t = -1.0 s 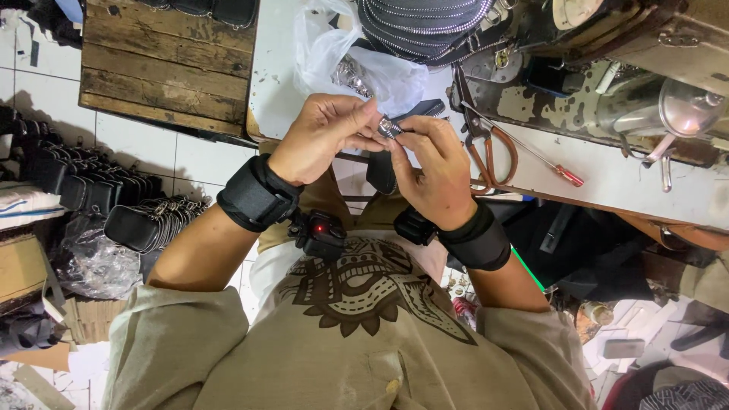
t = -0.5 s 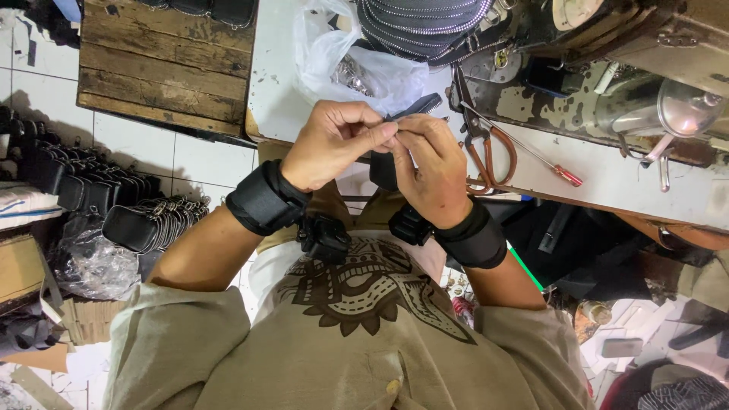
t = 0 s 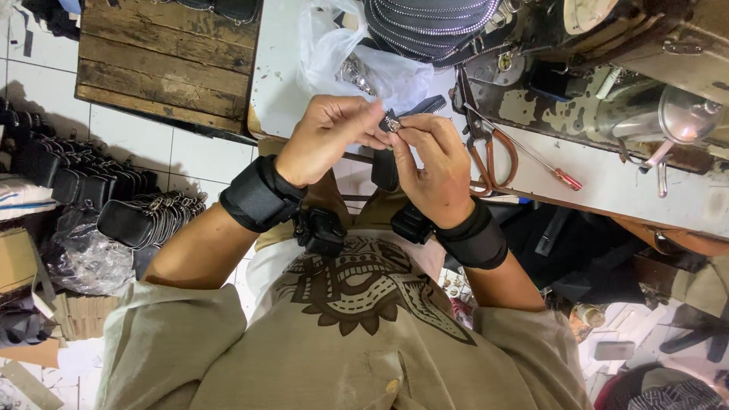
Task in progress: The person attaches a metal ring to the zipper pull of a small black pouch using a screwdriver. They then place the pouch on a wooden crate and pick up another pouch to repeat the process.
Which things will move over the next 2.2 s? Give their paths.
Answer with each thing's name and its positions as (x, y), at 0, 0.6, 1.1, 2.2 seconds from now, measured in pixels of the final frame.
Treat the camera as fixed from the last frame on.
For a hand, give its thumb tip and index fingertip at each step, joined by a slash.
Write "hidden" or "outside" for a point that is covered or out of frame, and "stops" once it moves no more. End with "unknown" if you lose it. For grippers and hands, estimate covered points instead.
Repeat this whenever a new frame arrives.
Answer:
right hand: (394, 130)/(399, 132) (401, 134)/(402, 138) (403, 138)/(406, 145) (402, 132)/(403, 136)

